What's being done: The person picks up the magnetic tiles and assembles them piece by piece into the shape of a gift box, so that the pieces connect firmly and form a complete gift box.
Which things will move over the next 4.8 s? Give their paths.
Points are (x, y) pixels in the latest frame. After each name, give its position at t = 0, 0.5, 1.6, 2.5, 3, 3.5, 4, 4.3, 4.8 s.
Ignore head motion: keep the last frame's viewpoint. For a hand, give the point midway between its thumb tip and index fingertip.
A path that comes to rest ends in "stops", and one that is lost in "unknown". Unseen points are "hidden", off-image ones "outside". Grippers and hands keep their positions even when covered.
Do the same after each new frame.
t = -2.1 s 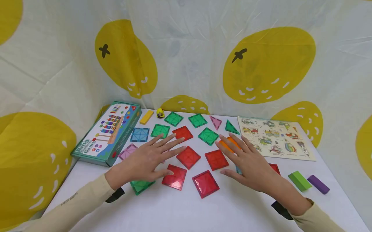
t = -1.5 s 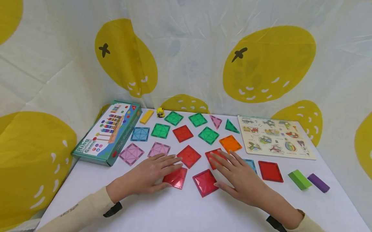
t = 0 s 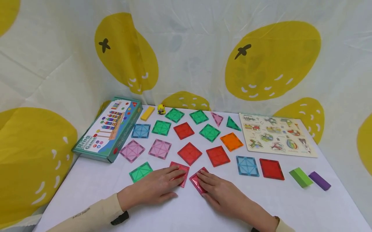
red square magnetic tile: (177, 175) (179, 176) (181, 178) (182, 183) (181, 188) stops
red square magnetic tile: (203, 181) (201, 184) (199, 186) (202, 188) stops
left hand: (185, 189) (186, 191) (189, 196) (193, 203) (181, 195) (162, 176) (179, 173) (189, 183) (188, 196)
right hand: (202, 191) (202, 193) (201, 197) (203, 199) (201, 201) (202, 201) (202, 201) (202, 201) (203, 193)

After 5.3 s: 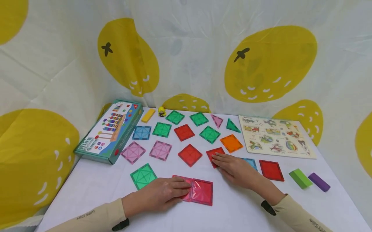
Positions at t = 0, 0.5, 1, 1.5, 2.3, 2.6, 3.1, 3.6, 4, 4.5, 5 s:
red square magnetic tile: (181, 188) (185, 188) (188, 189) stops
red square magnetic tile: (202, 192) (205, 192) (209, 192) stops
red square magnetic tile: (217, 157) (216, 161) (213, 166) (210, 169) stops
red square magnetic tile: (190, 155) (190, 155) (190, 155) (190, 155) (190, 155) (190, 155) (190, 155) (190, 156) (188, 163) (190, 167) (190, 168)
left hand: (190, 198) (193, 201) (196, 200) (198, 201) (198, 200) (198, 198) (196, 169) (197, 168) (196, 173) (199, 180) (198, 181)
right hand: (218, 168) (215, 173) (210, 180) (208, 183) (207, 183) stops

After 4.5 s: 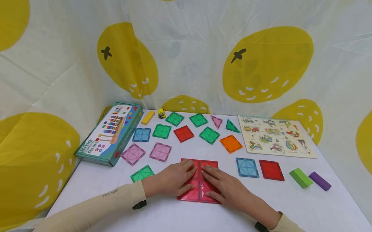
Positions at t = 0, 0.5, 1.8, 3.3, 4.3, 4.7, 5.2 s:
red square magnetic tile: (188, 189) (188, 191) (187, 197) (188, 197) (187, 197) (188, 197) (187, 200)
red square magnetic tile: (210, 191) (210, 192) (209, 199) (209, 199) (209, 199) (209, 199) (209, 202)
red square magnetic tile: (209, 169) (209, 171) (208, 176) stops
red square magnetic tile: (189, 168) (189, 169) (188, 174) stops
green square magnetic tile: (209, 135) (209, 135) (209, 135) (206, 144) (206, 157) stops
left hand: (198, 180) (198, 182) (197, 188) (197, 187) (196, 188) (196, 188) (196, 191)
right hand: (208, 186) (207, 187) (208, 165) (205, 153) (205, 169) (206, 169) (205, 172)

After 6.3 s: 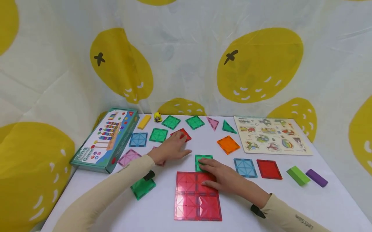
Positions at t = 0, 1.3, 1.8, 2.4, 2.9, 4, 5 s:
red square magnetic tile: (181, 137) (184, 156) (186, 162) stops
orange square magnetic tile: (228, 145) (228, 145) (228, 145) (228, 145) (228, 145) (227, 145) (207, 147)
left hand: (192, 146) (192, 173) (191, 180) stops
right hand: (204, 177) (204, 178) (204, 177) (204, 177) (204, 177) (225, 153) (207, 158)

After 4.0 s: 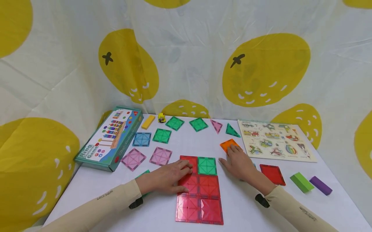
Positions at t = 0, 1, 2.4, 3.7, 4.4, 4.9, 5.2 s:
orange square magnetic tile: (231, 148) (210, 149) (206, 150) stops
green square magnetic tile: (199, 124) (199, 124) (199, 124) (197, 127) (191, 136) (189, 141) (189, 145)
left hand: (194, 183) (194, 183) (195, 179) (205, 138) (197, 148) (194, 156) (196, 162)
right hand: (228, 155) (210, 160) (207, 162) (204, 164) stops

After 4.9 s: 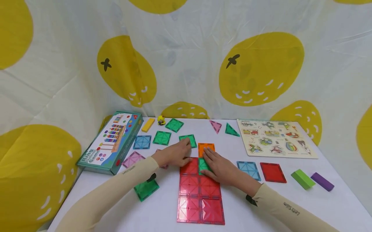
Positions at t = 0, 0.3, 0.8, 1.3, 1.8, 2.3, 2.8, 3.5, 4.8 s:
red square magnetic tile: (189, 209) (189, 209) (189, 209) (189, 209) (189, 209) (188, 205) (188, 199) stops
red square magnetic tile: (212, 211) (212, 211) (212, 211) (212, 211) (212, 211) (211, 207) (210, 200) stops
red square magnetic tile: (210, 186) (210, 186) (210, 186) (210, 186) (210, 186) (209, 183) (208, 178) stops
red square magnetic tile: (189, 185) (189, 185) (189, 185) (189, 185) (189, 185) (189, 182) (188, 177) stops
green square magnetic tile: (208, 167) (208, 167) (208, 167) (208, 167) (208, 167) (207, 164) (206, 159) stops
green square magnetic tile: (188, 142) (188, 145) (190, 149) (189, 150) (189, 149) (189, 147) (189, 144) stops
blue square magnetic tile: (249, 171) (249, 171) (249, 171) (249, 171) (248, 171) (247, 171) (246, 169) (233, 161) (224, 161)
left hand: (194, 157) (196, 162) (197, 167) (201, 168) (201, 168) (200, 166) (200, 162) stops

